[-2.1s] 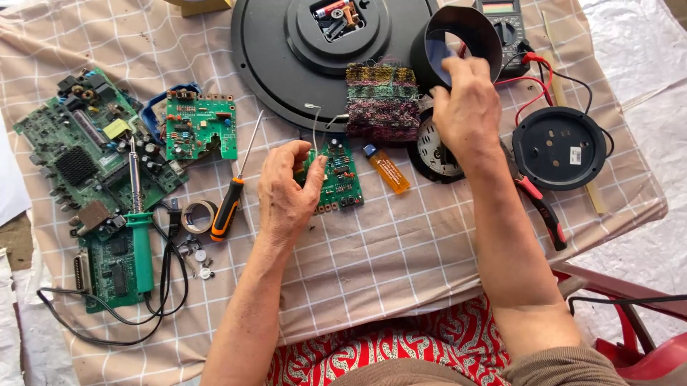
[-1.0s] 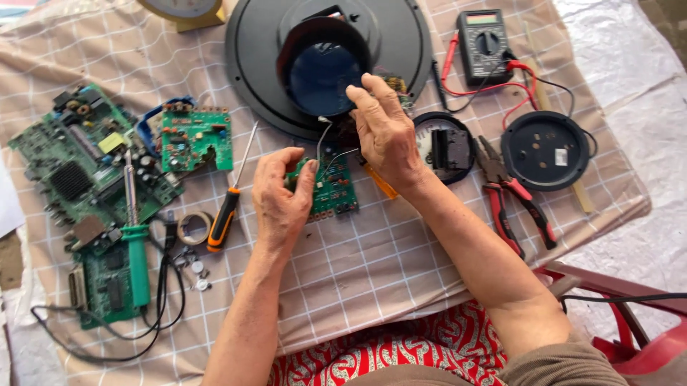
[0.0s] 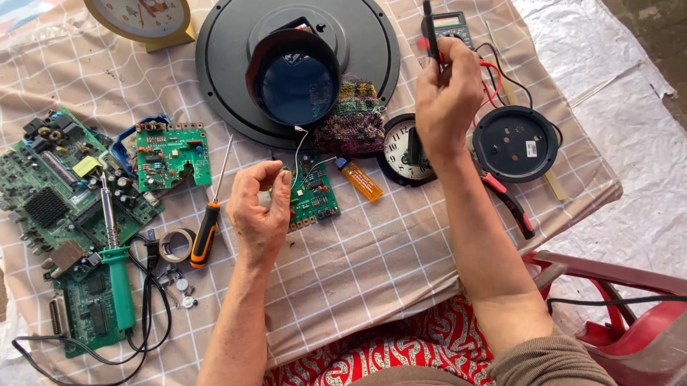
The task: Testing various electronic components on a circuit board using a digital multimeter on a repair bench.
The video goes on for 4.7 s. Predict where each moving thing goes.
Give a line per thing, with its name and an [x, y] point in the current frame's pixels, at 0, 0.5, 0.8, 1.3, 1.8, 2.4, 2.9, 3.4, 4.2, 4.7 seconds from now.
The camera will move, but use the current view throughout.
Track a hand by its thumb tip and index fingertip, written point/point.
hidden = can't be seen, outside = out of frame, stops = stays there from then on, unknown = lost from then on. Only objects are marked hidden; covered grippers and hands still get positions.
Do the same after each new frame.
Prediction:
red multimeter probe: [425, 46] [290, 147] [252, 131] [221, 121] [262, 103] [165, 169] [100, 185] [120, 193] [260, 203] [281, 220]
black multimeter probe: [430, 30] [252, 191] [244, 190] [221, 180] [246, 181] [115, 248] [62, 274] [77, 274] [229, 253] [262, 258]
round black clock back cover: [515, 143] [510, 127] [505, 126] [495, 128] [498, 126] [566, 121] [551, 116] [549, 105] stops
red and black pliers: [500, 193] [500, 193] [500, 193] [500, 193] [500, 193] [500, 193] [500, 193] [487, 183] [493, 182] [493, 182]
left hand: [284, 175]/[278, 165] [277, 189]/[278, 155] [270, 182]/[272, 169] [249, 169]/[245, 158] [285, 174]/[286, 158] [173, 249]/[159, 226] [107, 269]/[83, 245] [112, 275]/[96, 247] [256, 260]/[251, 237] [278, 258]/[279, 240]
right hand: [435, 62]/[440, 46] [294, 196]/[281, 189] [292, 188]/[280, 182] [540, 104]/[554, 92] [530, 129]/[526, 125] [584, 145]/[598, 157] [572, 135]/[576, 139] [456, 188]/[469, 168] [546, 108]/[538, 93] [453, 43]/[463, 53]

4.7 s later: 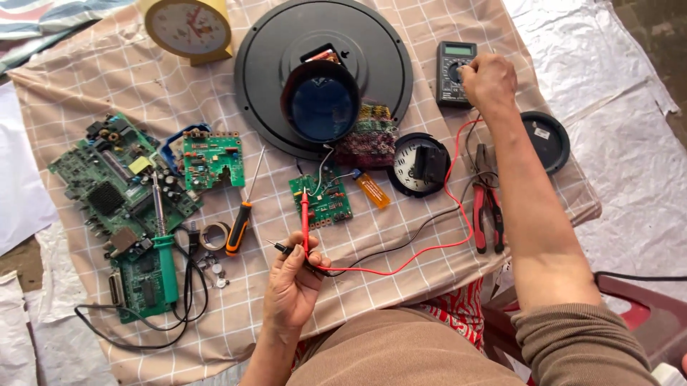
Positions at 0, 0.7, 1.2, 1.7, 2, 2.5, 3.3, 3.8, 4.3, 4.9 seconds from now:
red multimeter probe: [305, 221] [297, 212] [299, 219] [309, 223] [314, 223] [342, 223] [611, 205] [571, 183] [445, 187] [385, 273]
black multimeter probe: [288, 251] [282, 242] [287, 253] [293, 261] [298, 259] [327, 264] [207, 320] outside outside [245, 305]
left hand: [300, 251]/[301, 236] [295, 241]/[297, 227] [301, 251]/[303, 238] [309, 260]/[312, 246] [314, 260]/[317, 246] [344, 260]/[346, 246] [205, 339]/[202, 295] outside outside [254, 312]/[259, 295]
right hand: [460, 68]/[468, 77] [466, 60]/[479, 64] [477, 54]/[477, 61] [498, 43]/[491, 52] [497, 57]/[496, 72] [349, 234]/[338, 230] [617, 196]/[600, 175] [530, 195]/[543, 189] [434, 190]/[433, 174] [386, 291]/[372, 272]

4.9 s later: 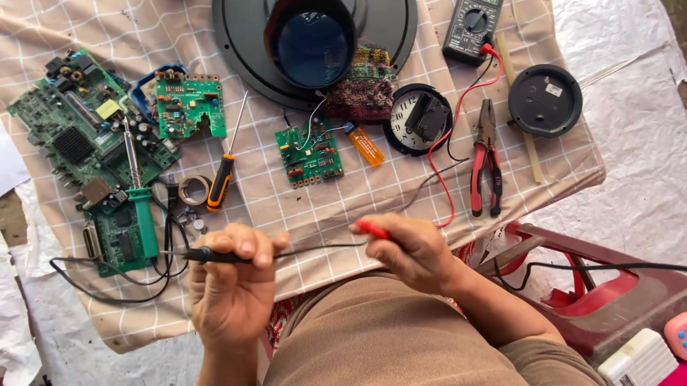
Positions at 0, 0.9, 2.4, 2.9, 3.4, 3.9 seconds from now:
red multimeter probe: [372, 229] [330, 260] [118, 320] [139, 230] outside [280, 265]
black multimeter probe: [213, 256] [369, 214] hidden hidden [306, 269] hidden
left hand: [223, 265]/[229, 246] [350, 280]/[349, 222] [160, 333]/[169, 300] [161, 242]/[177, 215] outside/[394, 380] [319, 265]/[319, 240]
right hand: [372, 248]/[358, 228] [338, 271]/[317, 246] outside/[686, 131] unknown

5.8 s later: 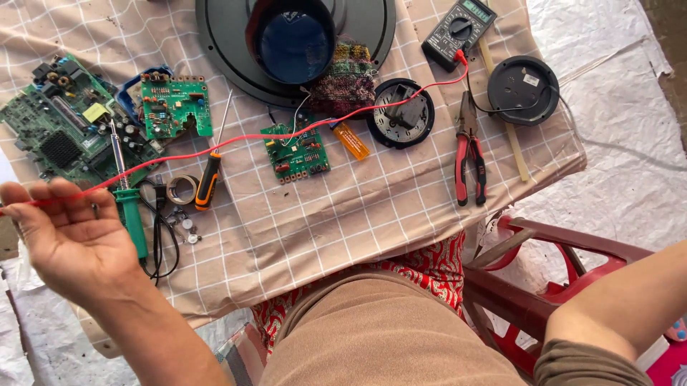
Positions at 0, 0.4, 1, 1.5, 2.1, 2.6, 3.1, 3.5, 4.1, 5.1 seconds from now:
red multimeter probe: [9, 210] [231, 246] [265, 188] [266, 185] [266, 181] [266, 181] [265, 181] [267, 181] [273, 180] [276, 179]
black multimeter probe: hidden hidden [339, 161] [339, 153] [347, 139] [347, 141] [347, 150] [364, 162] [340, 143] [333, 149]
left hand: [18, 207]/[13, 187] [220, 276]/[251, 261] [264, 198]/[260, 189] [264, 194]/[255, 190] [260, 193]/[254, 189] [259, 192]/[254, 189] [260, 192]/[255, 189] [262, 190]/[258, 186] [268, 187]/[265, 184] [270, 185]/[267, 183]

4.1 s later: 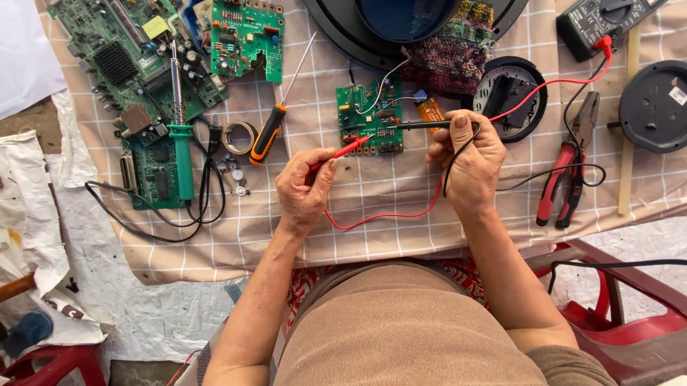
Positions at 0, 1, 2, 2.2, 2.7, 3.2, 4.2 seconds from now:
right hand: [463, 117]/[451, 117] [448, 119]/[440, 122] [447, 119]/[441, 122] [452, 119]/[443, 123] [468, 121]/[453, 127] [462, 122]/[451, 128] [470, 124]/[454, 129]

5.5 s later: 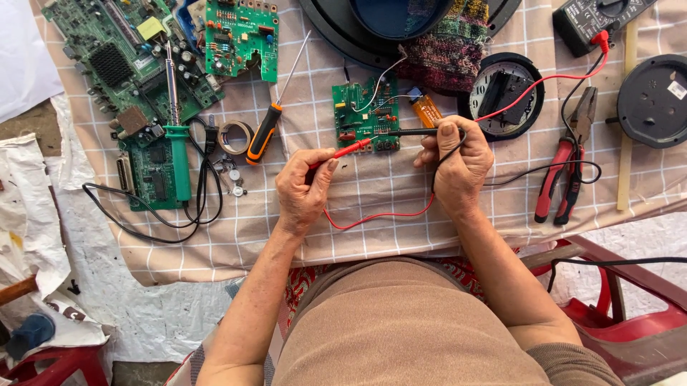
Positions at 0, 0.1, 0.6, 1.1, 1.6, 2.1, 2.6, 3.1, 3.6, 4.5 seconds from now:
red multimeter probe: [342, 153] [341, 155] [336, 159] [335, 157] [336, 156] [340, 160] [341, 160] [342, 160] [338, 152] [330, 136]
black multimeter probe: [416, 133] [418, 134] [411, 136] [404, 137] [403, 138] [419, 138] [417, 137] [416, 137] [427, 127] [406, 114]
left hand: [334, 159]/[333, 155] [331, 160]/[330, 157] [327, 161]/[325, 161] [327, 159]/[325, 159] [328, 159]/[327, 158] [331, 164]/[330, 162] [334, 164]/[333, 161] [335, 163]/[334, 161] [326, 159]/[325, 156] [322, 142]/[320, 140]
right hand: [449, 123]/[439, 127] [453, 123]/[440, 128] [441, 124]/[431, 130] [429, 127]/[421, 131] [426, 126]/[419, 131] [462, 123]/[445, 132] [454, 122]/[440, 132] [451, 121]/[439, 131] [468, 113]/[450, 120] [436, 102]/[427, 105]

